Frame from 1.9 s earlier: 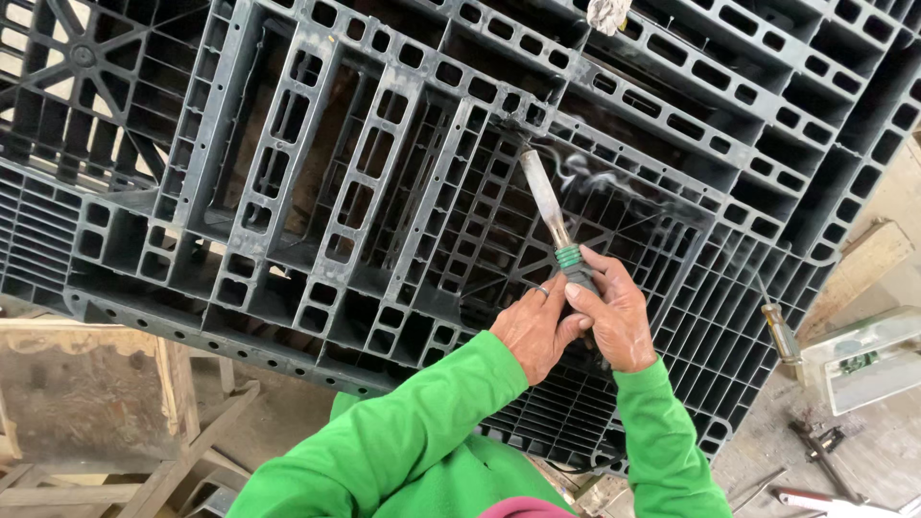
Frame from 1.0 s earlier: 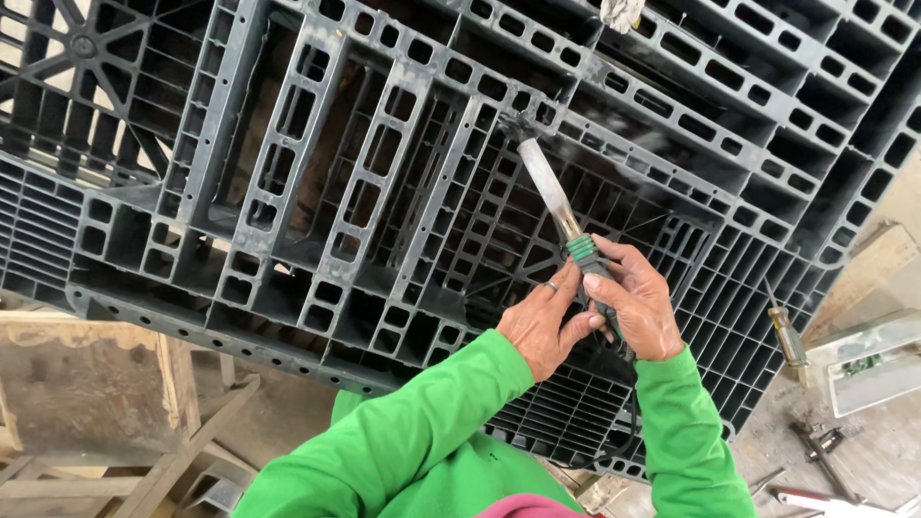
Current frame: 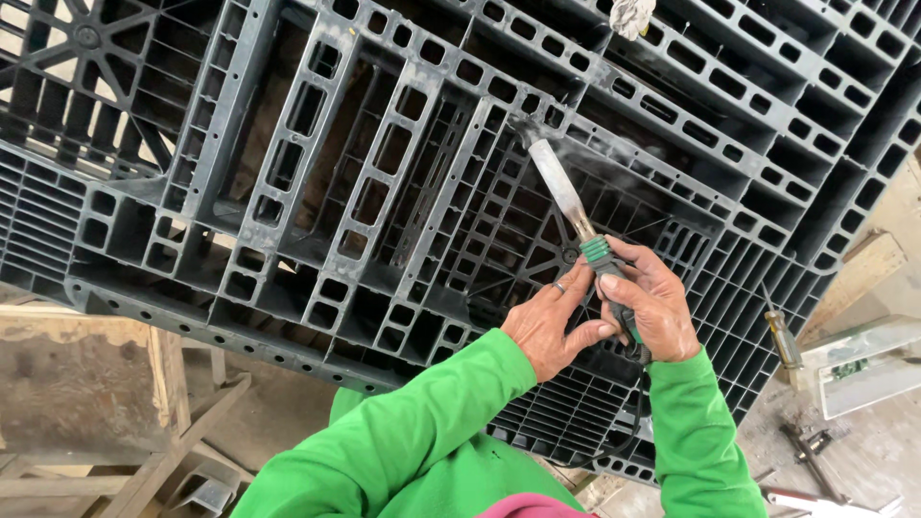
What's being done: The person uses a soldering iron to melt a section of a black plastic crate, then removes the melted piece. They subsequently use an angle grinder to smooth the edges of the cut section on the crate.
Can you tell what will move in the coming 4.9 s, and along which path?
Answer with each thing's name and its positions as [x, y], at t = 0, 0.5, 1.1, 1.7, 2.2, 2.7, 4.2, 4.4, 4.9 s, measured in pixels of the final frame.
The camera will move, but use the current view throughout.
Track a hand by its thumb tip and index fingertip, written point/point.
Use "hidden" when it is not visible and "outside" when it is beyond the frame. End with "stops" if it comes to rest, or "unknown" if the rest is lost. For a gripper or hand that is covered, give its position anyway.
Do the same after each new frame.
green-handled soldering iron: [587, 236] [586, 237] [583, 233] [567, 229] [582, 237] [567, 249] [588, 236] [584, 238] [591, 241]
left hand: [607, 330]/[583, 260] [604, 324]/[586, 260] [473, 168]/[441, 119] [486, 175]/[447, 133] stops
right hand: [607, 277]/[602, 239] [606, 280]/[603, 242] [604, 275]/[599, 238] [580, 274]/[581, 236] [598, 281]/[596, 244] [573, 295]/[579, 258] [608, 283]/[603, 248] [602, 285]/[597, 250] [606, 286]/[605, 250]

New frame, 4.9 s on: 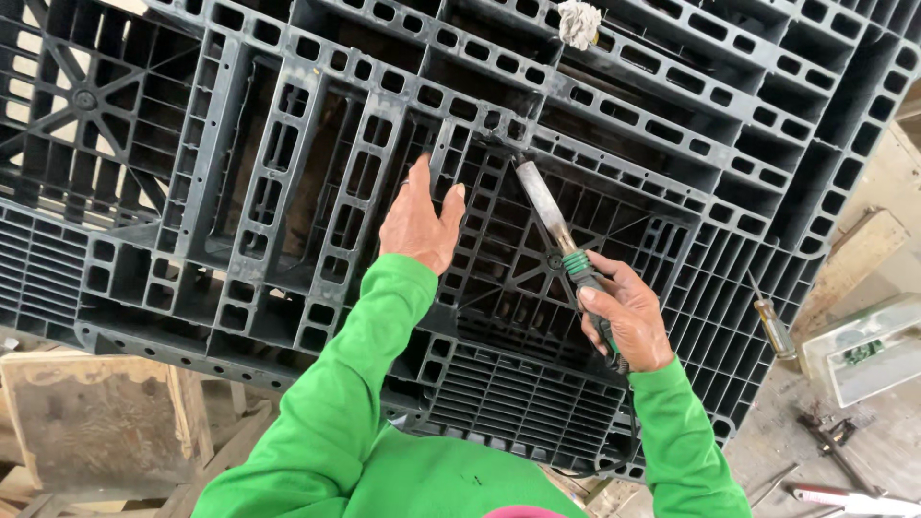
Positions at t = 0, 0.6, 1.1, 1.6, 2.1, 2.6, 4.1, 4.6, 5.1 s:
green-handled soldering iron: [568, 248] [568, 263] [558, 246] [559, 250] [557, 251] [565, 248] [564, 246] [554, 255] [534, 254]
right hand: [586, 291]/[585, 256] [581, 313]/[584, 270] [575, 288]/[575, 254] [571, 299]/[575, 259] [573, 296]/[573, 259] [581, 292]/[581, 256] [582, 293]/[581, 252] [578, 299]/[567, 263] [567, 294]/[544, 272]

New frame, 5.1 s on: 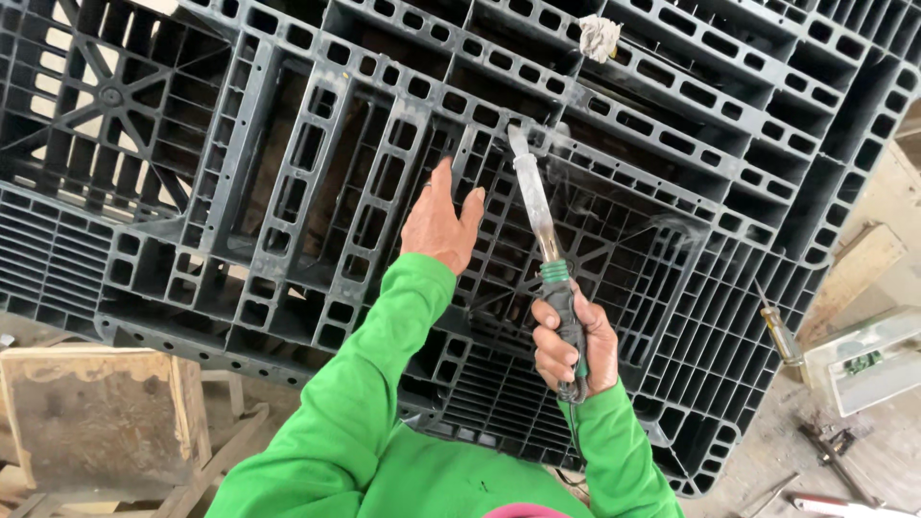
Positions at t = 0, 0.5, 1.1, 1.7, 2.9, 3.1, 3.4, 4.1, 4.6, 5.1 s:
green-handled soldering iron: [551, 255] [559, 264] [578, 242] [578, 240] [517, 422] [482, 428] [434, 454] outside [762, 511] [762, 469]
left hand: [479, 193]/[443, 160] [480, 193]/[445, 159] [479, 191]/[443, 159] [479, 190]/[444, 156] [334, 383]/[333, 365] [332, 397]/[332, 369] [324, 406]/[334, 383] [439, 477]/[455, 467] [634, 515]/[654, 504] [725, 427]/[714, 381]
right hand: [584, 294]/[561, 272] [574, 313]/[575, 273] [598, 285]/[595, 246] [601, 284]/[599, 247] [486, 478]/[504, 447] [444, 475]/[467, 446] [388, 505]/[426, 468] outside [721, 511]/outside [725, 466]/[760, 479]

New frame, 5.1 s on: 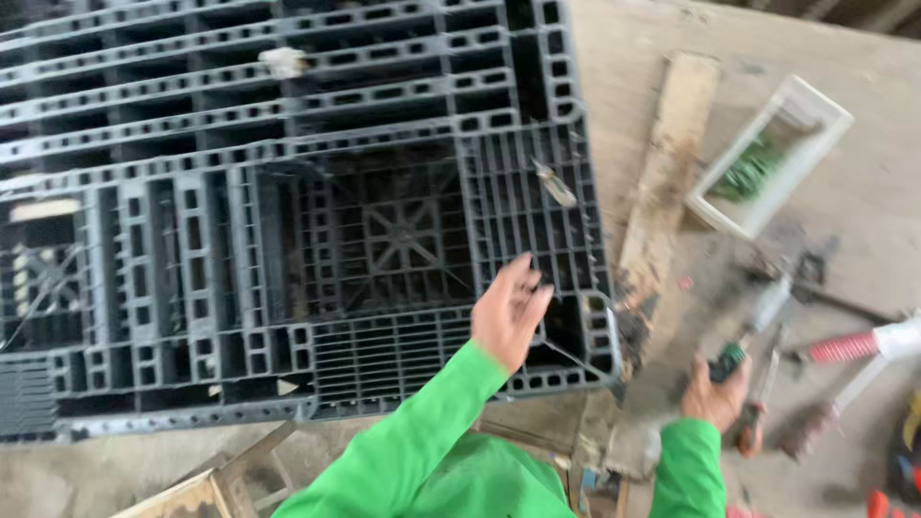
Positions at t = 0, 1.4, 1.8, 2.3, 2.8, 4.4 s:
green-handled soldering iron: [741, 342] [751, 298] stops
black plastic pallet crate: [288, 209] [288, 209] [288, 209] [288, 209] [288, 209] [312, 213]
crumpled whitish rag: [282, 62] [262, 33] [526, 160] [781, 183] hidden hidden
screwdriver with translucent yellowish handle: [553, 183] [522, 224] [585, 223] [793, 367] hidden hidden
left hand: [545, 295]/[527, 260] [258, 40]/[257, 30] [517, 166]/[523, 148] [752, 228]/[733, 198] [557, 331]/[564, 306] [466, 319]/[453, 313]
right hand: [699, 357]/[748, 354] [511, 239]/[510, 236] [575, 240]/[573, 225] [769, 397]/[800, 381] [647, 333]/[654, 307] unknown

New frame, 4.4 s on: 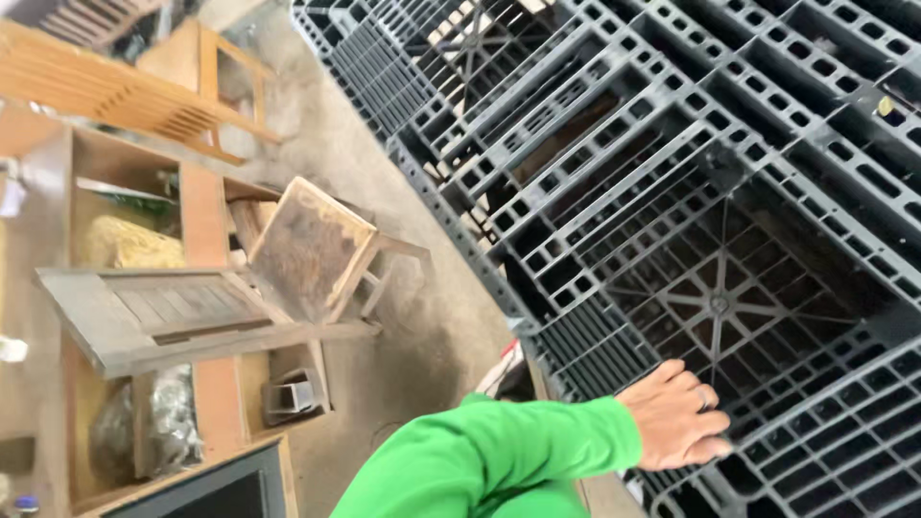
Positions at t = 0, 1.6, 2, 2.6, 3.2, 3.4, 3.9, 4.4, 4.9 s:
black plastic pallet crate: [676, 201] [603, 191] [621, 219] [658, 285] [658, 285] [658, 285] [658, 285] hidden hidden
left hand: [725, 455]/[714, 431] [500, 267]/[451, 233] [496, 258]/[462, 239] outside outside outside outside outside outside

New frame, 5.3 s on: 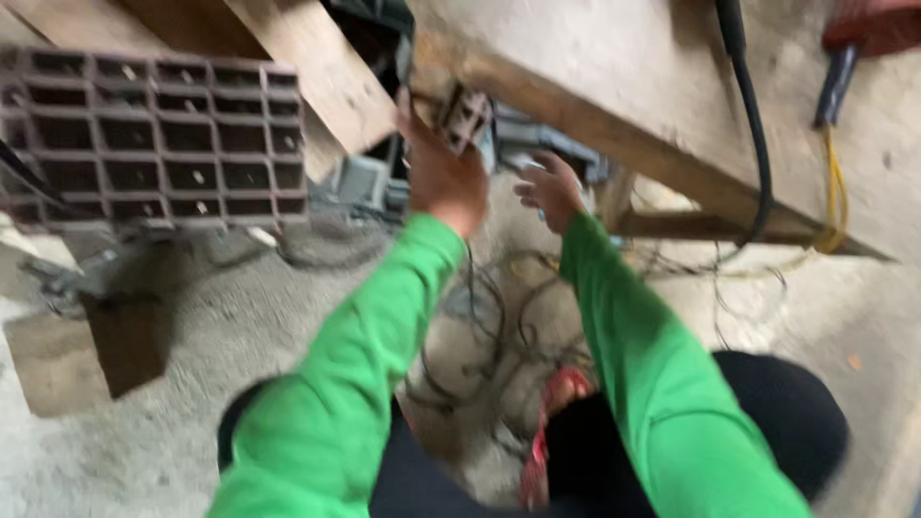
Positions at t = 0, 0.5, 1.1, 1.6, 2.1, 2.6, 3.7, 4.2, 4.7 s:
flat dark gray plastic piece: hidden hidden [540, 182] [448, 232] [453, 258] [492, 293] [352, 171] [272, 182] [294, 183]
ribbed black plastic piece: hidden hidden hidden hidden hidden hidden [474, 196] [470, 198] [384, 188]
left hand: [462, 140]/[403, 87] [517, 220]/[484, 192] [448, 213]/[441, 204] [451, 234]/[433, 210] [447, 238]/[444, 221] [487, 316]/[471, 277] [347, 177]/[348, 159] [266, 188]/[265, 166] [345, 188]/[346, 185]
right hand: [527, 172]/[525, 164] [587, 143]/[577, 147] [532, 190]/[533, 196] [535, 167]/[543, 158] [507, 140]/[505, 146] [529, 133]/[532, 141] [510, 210]/[514, 212] [507, 197]/[484, 172] [453, 186]/[430, 160]

